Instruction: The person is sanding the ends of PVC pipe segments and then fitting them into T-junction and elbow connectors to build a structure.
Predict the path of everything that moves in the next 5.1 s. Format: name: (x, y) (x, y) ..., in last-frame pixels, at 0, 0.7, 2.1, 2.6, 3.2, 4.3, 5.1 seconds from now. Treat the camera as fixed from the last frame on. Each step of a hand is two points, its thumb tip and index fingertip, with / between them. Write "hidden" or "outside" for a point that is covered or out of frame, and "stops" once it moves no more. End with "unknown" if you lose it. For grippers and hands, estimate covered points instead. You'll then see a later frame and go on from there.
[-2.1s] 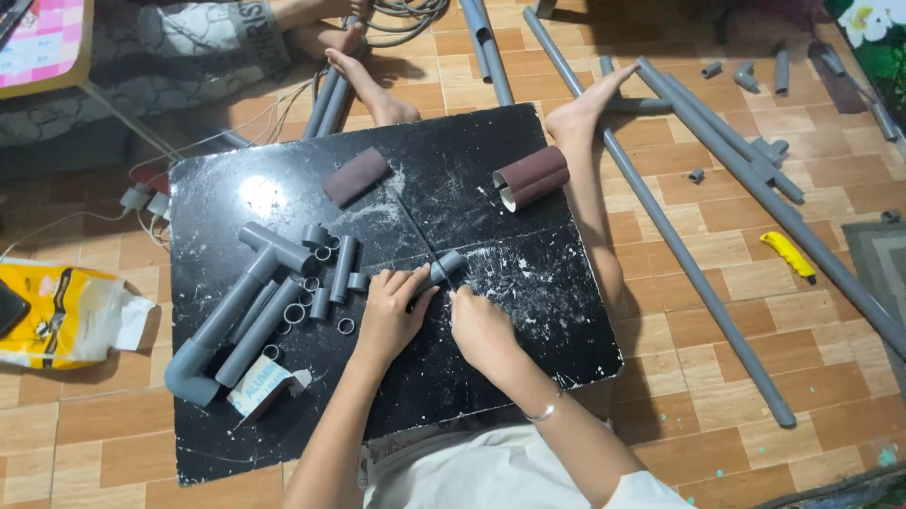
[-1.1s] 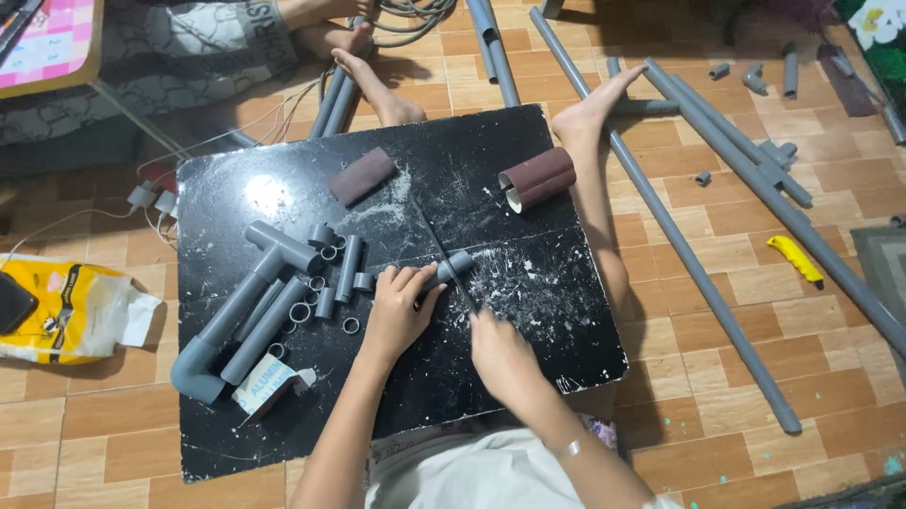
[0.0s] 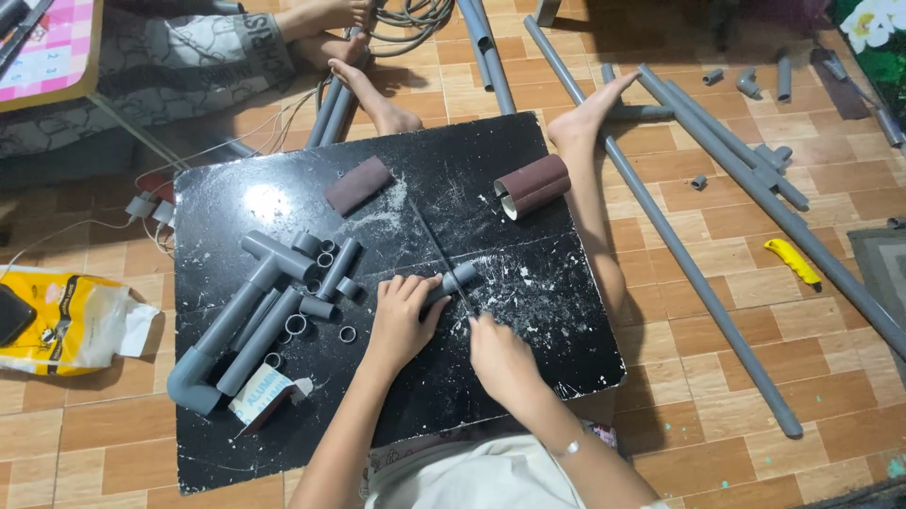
hacksaw blade: (446, 263) (436, 260) (457, 286) (454, 284) (439, 259) (444, 263) (438, 256)
short gray PVC pipe segment: (447, 283) (436, 274) (433, 265) (431, 263) (439, 274) stops
left hand: (440, 298)/(437, 275) (433, 288)/(427, 271) (431, 283)/(428, 264) (423, 278)/(418, 257) (436, 291)/(432, 271) (444, 298)/(440, 279) (437, 290)/(432, 272)
right hand: (476, 329)/(485, 340) (472, 326)/(481, 329) (489, 347)/(499, 349) (488, 342)/(497, 353) (475, 317)/(482, 316) stops

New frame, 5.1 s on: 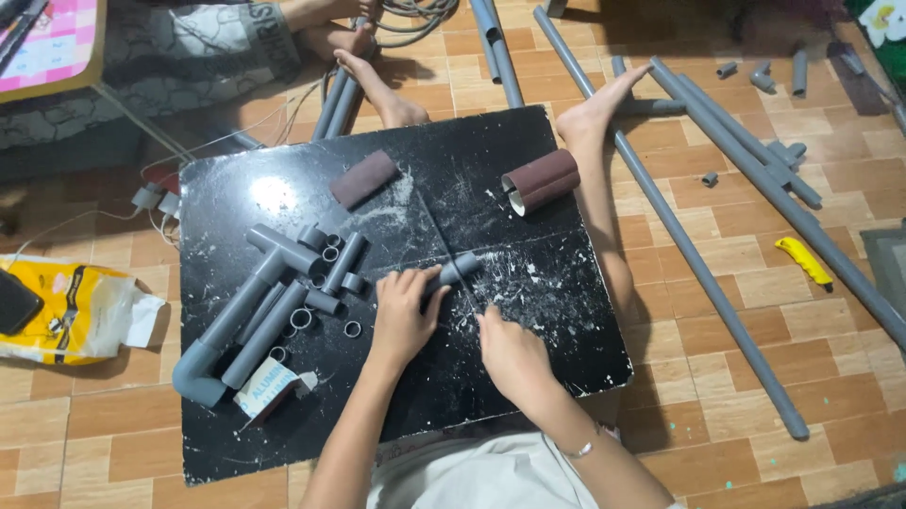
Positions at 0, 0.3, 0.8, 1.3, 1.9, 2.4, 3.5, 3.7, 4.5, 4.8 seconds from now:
hacksaw blade: (446, 250) (453, 254) (457, 281) (441, 278) (449, 265) (457, 276) (448, 264) (469, 307) (462, 293) (446, 264)
short gray PVC pipe segment: (450, 274) (454, 273) (437, 266) (436, 281) (449, 275) (451, 276) (451, 279) (433, 265) stops
left hand: (444, 285)/(440, 266) (449, 288)/(445, 269) (432, 283)/(426, 260) (422, 298)/(420, 272) (441, 291)/(435, 271) (440, 295)/(434, 271) (440, 294)/(436, 272) (425, 283)/(417, 261) (430, 288)/(428, 266) (429, 292)/(427, 267)
right hand: (484, 317)/(492, 310) (486, 322)/(495, 318) (493, 346)/(502, 357) (477, 345)/(486, 353) (484, 329)/(491, 331) (489, 346)/(498, 354) (485, 333)/(493, 346) (502, 372)/(512, 385) (500, 349)/(505, 351) (479, 321)/(485, 330)

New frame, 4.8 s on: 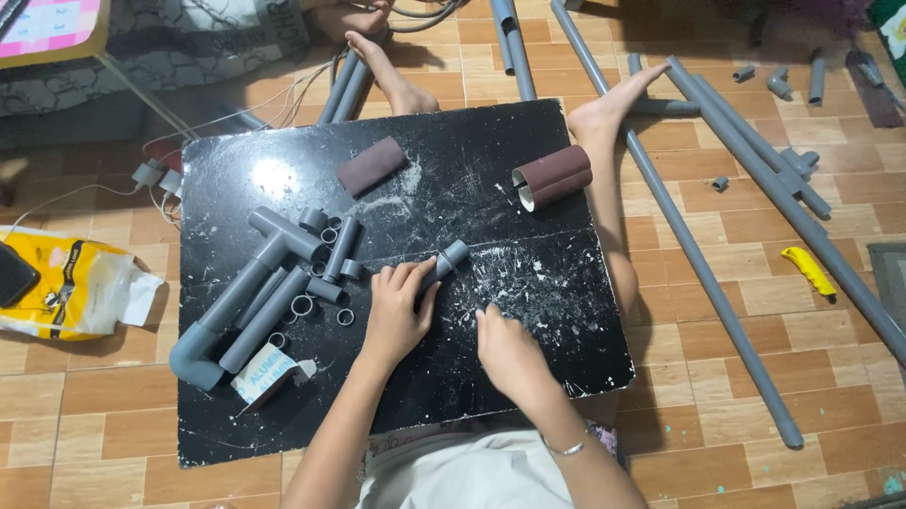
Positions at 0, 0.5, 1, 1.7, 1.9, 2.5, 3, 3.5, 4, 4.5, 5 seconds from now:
hacksaw blade: (454, 257) (502, 223) (491, 225) (492, 229) (476, 237) (458, 258) (470, 281) (471, 280) (468, 281) (463, 250) (467, 304)
short gray PVC pipe segment: (443, 264) (448, 262) (446, 253) (446, 256) (445, 256) (448, 261) (454, 265) (456, 269) (454, 269) (466, 273) (438, 255)
left hand: (436, 284)/(435, 260) (407, 284)/(421, 241) (425, 274)/(413, 235) (431, 278)/(436, 250) (430, 279)/(437, 252) (430, 283)/(439, 256) (443, 287)/(444, 257) (444, 289)/(447, 262) (446, 288)/(448, 268) (450, 297)/(456, 275) (425, 278)/(425, 255)
right hand: (485, 317)/(490, 326) (510, 307)/(495, 332) (507, 309)/(496, 335) (507, 310)/(495, 335) (500, 309)/(493, 335) (494, 328)/(495, 334) (496, 360)/(506, 371) (498, 352)/(504, 365) (497, 349)/(504, 356) (486, 330)/(497, 331) (496, 378)/(502, 392)

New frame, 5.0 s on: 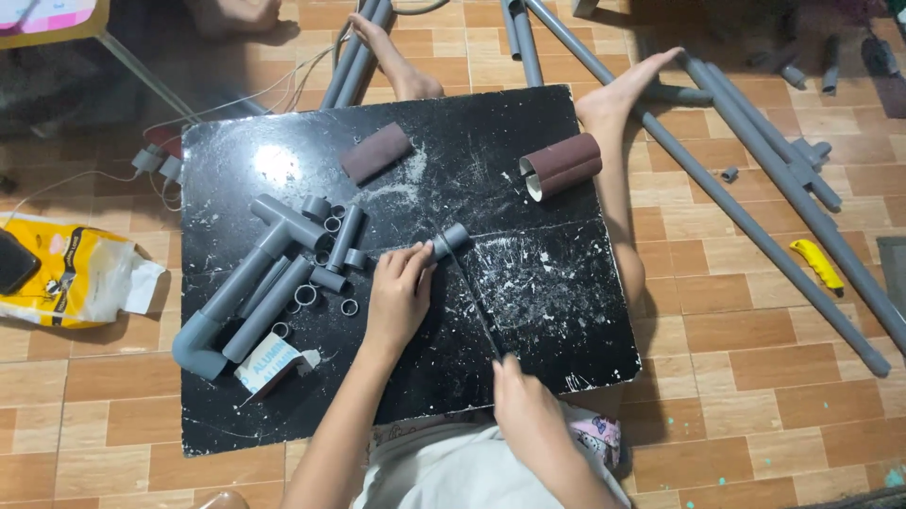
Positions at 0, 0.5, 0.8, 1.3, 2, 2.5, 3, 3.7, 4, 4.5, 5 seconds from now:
hacksaw blade: (471, 297) (449, 247) (469, 283) (469, 255) (477, 293) (471, 255) (455, 232) (463, 258) (458, 240) (467, 247) (457, 240)
short gray PVC pipe segment: (442, 247) (447, 260) (448, 258) (467, 271) (450, 252) (461, 255) (454, 257) (453, 268) (464, 262) (464, 266) (457, 255)
left hand: (429, 271)/(429, 248) (439, 276)/(439, 259) (440, 275)/(442, 259) (450, 286)/(455, 265) (434, 277)/(439, 249) (447, 278)/(451, 250) (443, 278)/(443, 251) (448, 280)/(437, 267) (450, 256)/(443, 259) (446, 250)/(442, 257) (441, 240)/(434, 245)
right hand: (501, 372)/(507, 386) (482, 312)/(485, 321) (501, 348)/(507, 351) (489, 325)/(498, 328) (500, 359)/(511, 373) (496, 318)/(504, 328) (478, 293)/(487, 304) (490, 317)/(499, 318) (490, 318)/(501, 319) (480, 333)/(490, 341) (475, 323)/(486, 329)

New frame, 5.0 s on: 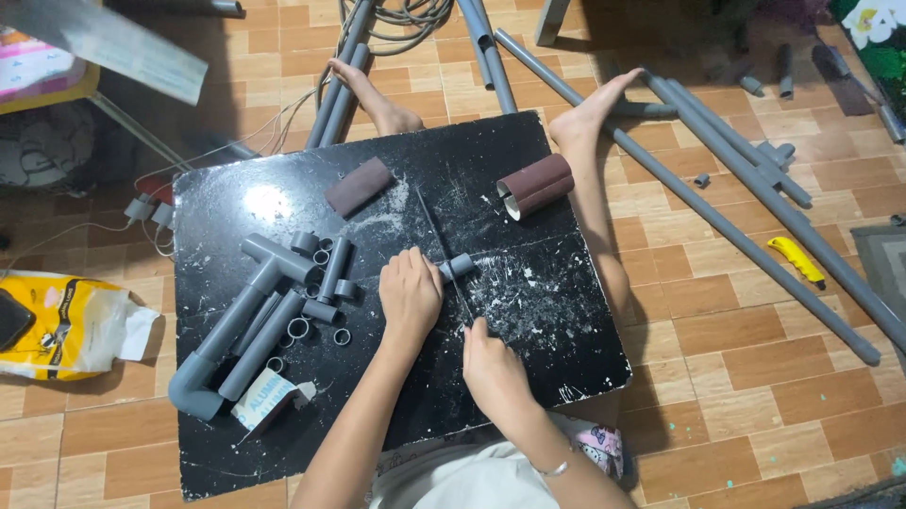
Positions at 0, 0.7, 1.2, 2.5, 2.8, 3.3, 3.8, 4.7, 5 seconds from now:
hacksaw blade: (443, 259) (464, 304) (458, 292) (454, 256) (459, 261) (462, 259) (464, 260) (468, 279) (471, 278)
short gray PVC pipe segment: (444, 273) (443, 273) (445, 270) (454, 275) (458, 280) (458, 281) (461, 279) (458, 274) (464, 286)
left hand: (428, 260)/(421, 265) (429, 263)/(424, 267) (428, 261)/(424, 267) (439, 273)/(436, 274) (438, 269)/(434, 279) (439, 267)/(435, 277) (441, 269)/(437, 281) (442, 270)/(436, 278) (446, 274)/(439, 284)
right hand: (467, 337)/(478, 343) (491, 383)/(500, 389) (488, 378)/(498, 379) (473, 329)/(483, 334) (475, 333)/(485, 343) (478, 330)/(486, 339) (478, 332)/(487, 343) (488, 351)/(498, 360) (482, 356)/(492, 366)

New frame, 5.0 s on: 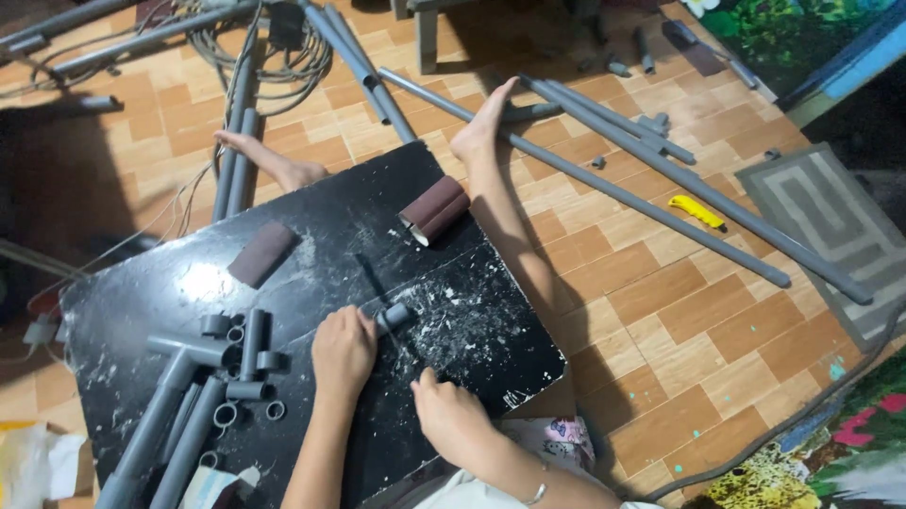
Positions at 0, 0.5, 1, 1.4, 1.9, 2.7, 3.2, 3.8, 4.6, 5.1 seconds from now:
hacksaw blade: (389, 312) (370, 309) (368, 311) (394, 342) (352, 299) (362, 310) (364, 303) (392, 345) (388, 309) (398, 345)
short gray PVC pipe segment: (384, 322) (372, 319) (363, 320) (351, 313) (356, 318) (350, 310) (366, 315) (351, 308) (383, 316) (343, 299)
left hand: (363, 315)/(358, 327) (369, 328)/(356, 317) (359, 340)/(351, 311) (349, 333)/(338, 312) (354, 338)/(346, 320) (349, 329)/(337, 309) (363, 337)/(358, 318) (347, 328)/(336, 307) (377, 337)/(369, 314) (341, 319)/(330, 301)
right hand: (417, 387)/(431, 393) (413, 380)/(427, 389) (410, 383)/(424, 391) (442, 412)/(455, 424) (396, 362)/(409, 359) (410, 374)/(422, 380) (411, 370)/(422, 372) (437, 419)/(450, 430) (420, 379)/(434, 390) (447, 417)/(459, 429)

